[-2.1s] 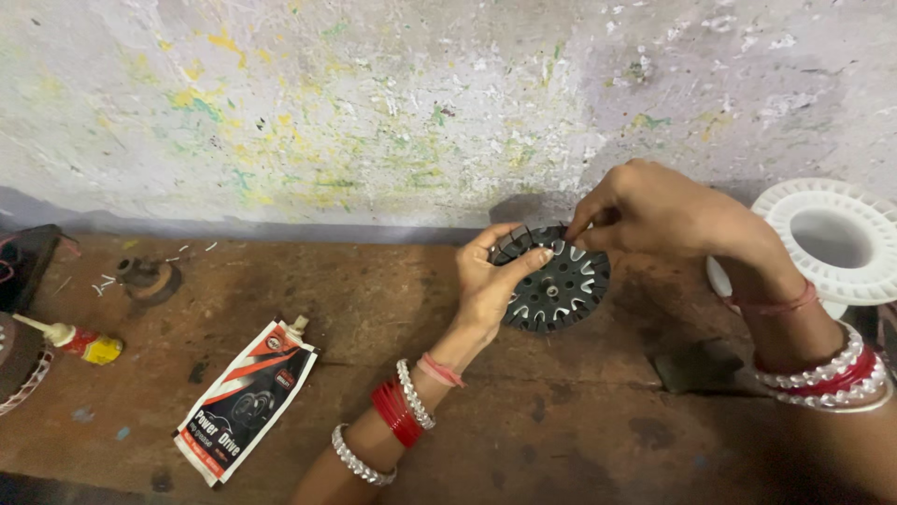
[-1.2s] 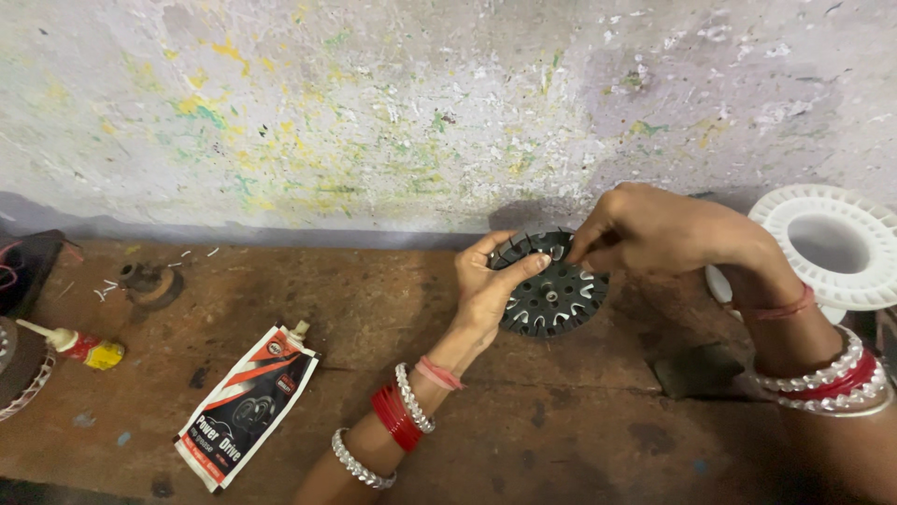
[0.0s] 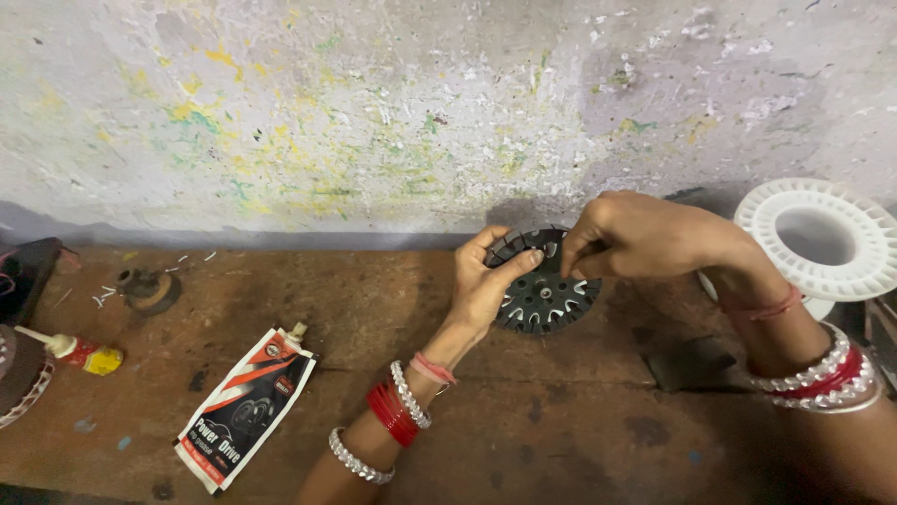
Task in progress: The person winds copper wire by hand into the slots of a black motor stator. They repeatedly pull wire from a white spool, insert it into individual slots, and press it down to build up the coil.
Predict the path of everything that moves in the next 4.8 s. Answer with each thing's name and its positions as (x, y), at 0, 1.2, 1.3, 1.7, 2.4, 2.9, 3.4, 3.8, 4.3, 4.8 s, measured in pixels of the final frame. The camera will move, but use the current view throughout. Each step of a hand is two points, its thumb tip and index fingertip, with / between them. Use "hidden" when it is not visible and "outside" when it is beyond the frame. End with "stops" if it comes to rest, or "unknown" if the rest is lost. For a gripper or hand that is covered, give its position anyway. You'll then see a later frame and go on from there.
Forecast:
thin copper wire: (563, 275) (602, 243) (599, 247) (548, 223) (527, 221) (548, 223) (547, 222) (565, 222) (561, 223) (565, 257)
left hand: (537, 255)/(527, 243) (567, 279)/(558, 271) (564, 279)/(555, 271) (544, 265)/(538, 259) (538, 257)/(522, 258) (538, 257)/(517, 223) (534, 256)/(530, 227) (538, 251)/(534, 238) stops
right hand: (575, 279)/(562, 273) (635, 249)/(602, 237) (636, 263)/(603, 245) (555, 216)/(553, 208) (531, 216)/(534, 213) (548, 242)/(544, 238) (548, 245)/(544, 238) (573, 214)/(569, 205) (575, 215)/(569, 208) (571, 257)/(570, 250)

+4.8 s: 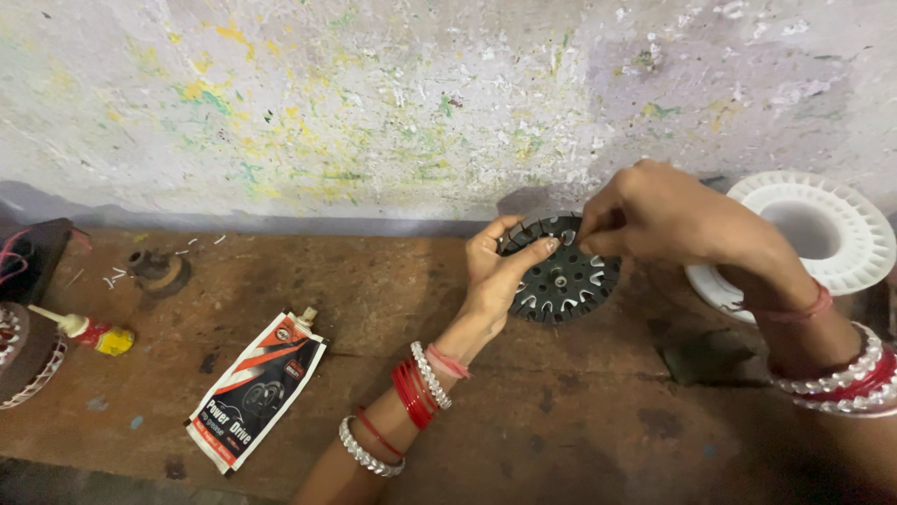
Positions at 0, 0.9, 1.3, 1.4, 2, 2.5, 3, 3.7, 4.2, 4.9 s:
thin copper wire: (579, 245) (574, 272) (580, 274) (579, 272) (593, 272) (593, 288) (601, 241) (589, 227) (585, 229) (576, 249)
left hand: (553, 245)/(543, 226) (560, 252)/(557, 228) (572, 287)/(563, 261) (594, 290)/(566, 264) (596, 285)/(560, 268) (607, 303)/(571, 278) (581, 276)/(564, 279) (589, 285)/(579, 286) (571, 278)/(561, 280) (570, 268)/(575, 296)
right hand: (585, 245)/(584, 239) (593, 286)/(566, 272) (594, 290)/(577, 278) (602, 283)/(568, 268) (607, 269)/(608, 268) (602, 293)/(610, 294) (613, 242)/(606, 235) (594, 221)/(592, 214) (591, 226)/(591, 218) (588, 248)/(573, 223)

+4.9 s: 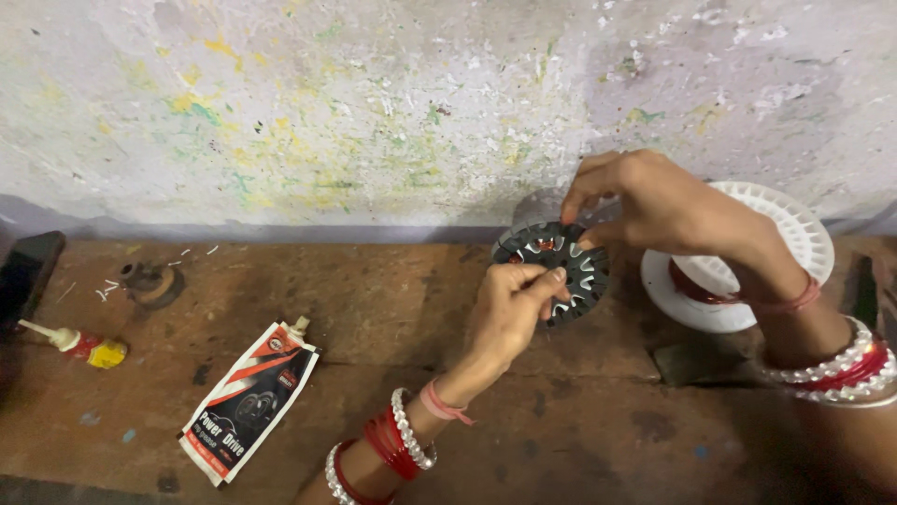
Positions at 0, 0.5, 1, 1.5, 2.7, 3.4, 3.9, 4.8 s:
thin copper wire: (569, 250) (560, 269) (549, 266) (555, 257) (549, 256) (558, 267) stops
left hand: (565, 268)/(570, 296) (552, 269)/(564, 282) (540, 263)/(548, 291) (540, 284)/(556, 261) (533, 263)/(540, 248) (556, 275)/(558, 276) (552, 269)/(563, 281) (549, 274)/(538, 283)
right hand: (581, 249)/(566, 224) (567, 274)/(549, 258) (564, 271)/(546, 258) (567, 265)/(560, 254) (564, 260)/(560, 254) (568, 264)/(552, 254) (563, 264)/(547, 255) (562, 272)/(548, 253)

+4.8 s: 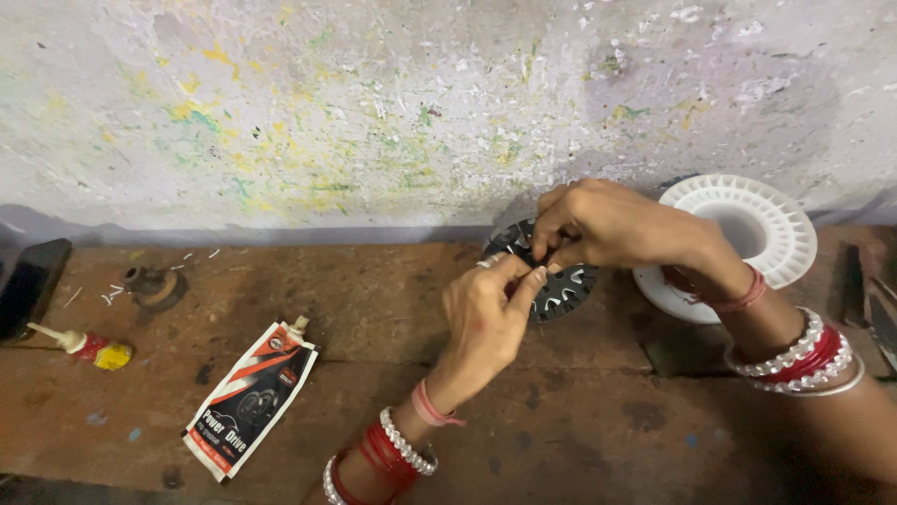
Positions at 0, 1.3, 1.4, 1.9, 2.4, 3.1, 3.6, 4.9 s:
thin copper wire: (544, 267) (538, 272) (536, 271) (540, 269) (547, 268) (573, 227) (538, 223) (550, 212)
left hand: (538, 274)/(528, 283) (527, 272)/(535, 295) (527, 266)/(537, 290) (518, 280)/(526, 264) (540, 279)/(546, 289) (519, 247)/(484, 211) (552, 262)/(531, 220) (545, 257)/(523, 210)
right hand: (550, 272)/(537, 253) (549, 273)/(530, 258) (546, 272)/(530, 258) (550, 273)/(539, 259) (564, 262)/(558, 253) (588, 241)/(575, 219) (544, 224)/(544, 214) (566, 210)/(553, 201)

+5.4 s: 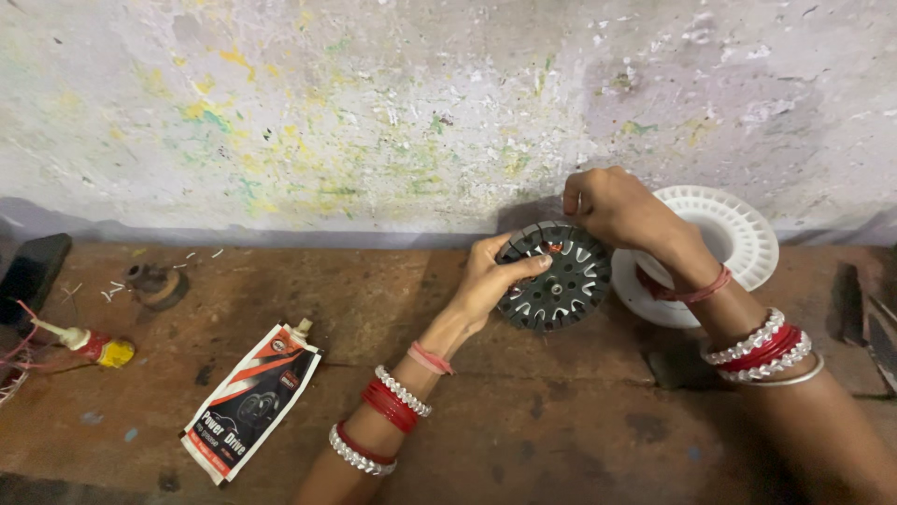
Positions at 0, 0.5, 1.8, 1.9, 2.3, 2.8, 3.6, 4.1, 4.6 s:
white wire spool: (697, 254) (697, 254) (697, 254) (697, 254) (697, 254) (697, 254) (732, 277) (745, 277) (753, 256)
thin copper wire: (572, 219) (573, 218) (570, 282) (571, 283) (567, 283) (581, 243) hidden hidden hidden
left hand: (546, 264)/(549, 242) (531, 243)/(537, 252) (533, 244)/(540, 251) (532, 244)/(541, 248) (543, 254)/(544, 244) (560, 284)/(567, 265) (571, 291)/(554, 285) (574, 289)/(557, 282) (565, 280)/(550, 279)
right hand: (581, 220)/(572, 210) (582, 215)/(590, 212) (578, 289)/(572, 283) (581, 287)/(571, 285) (578, 287)/(559, 283) (604, 245)/(577, 236) (655, 272)/(658, 216) (661, 229)/(711, 211) (688, 255)/(715, 174)

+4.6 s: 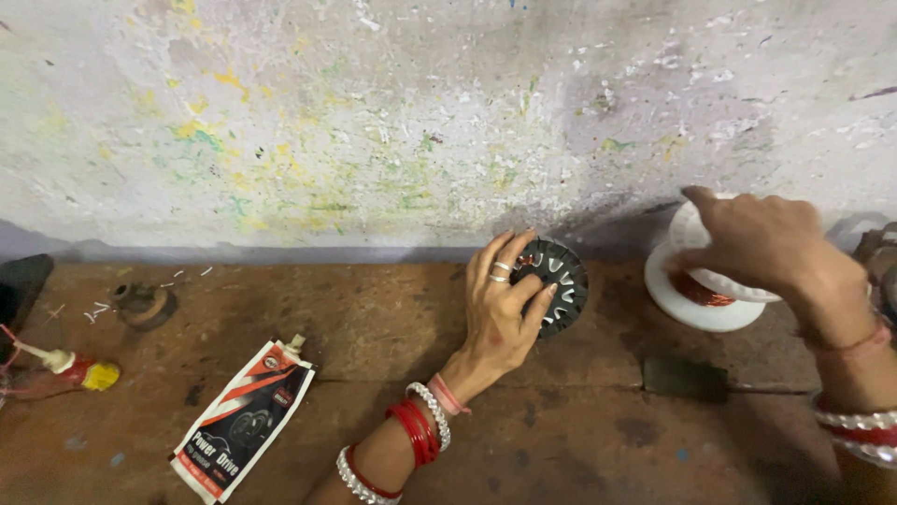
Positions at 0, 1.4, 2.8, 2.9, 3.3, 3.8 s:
white wire spool: (726, 261) (778, 263) stops
thin copper wire: hidden (576, 256) (532, 238) (533, 236) (540, 236) (543, 234)
left hand: (553, 289)/(538, 289) (538, 276)/(530, 274) (531, 265)/(514, 231) stops
right hand: (668, 262)/(687, 185) (588, 260)/(581, 256) (535, 245)/(535, 242) (537, 247)/(538, 243) (542, 251)/(539, 244) (543, 250)/(540, 245)

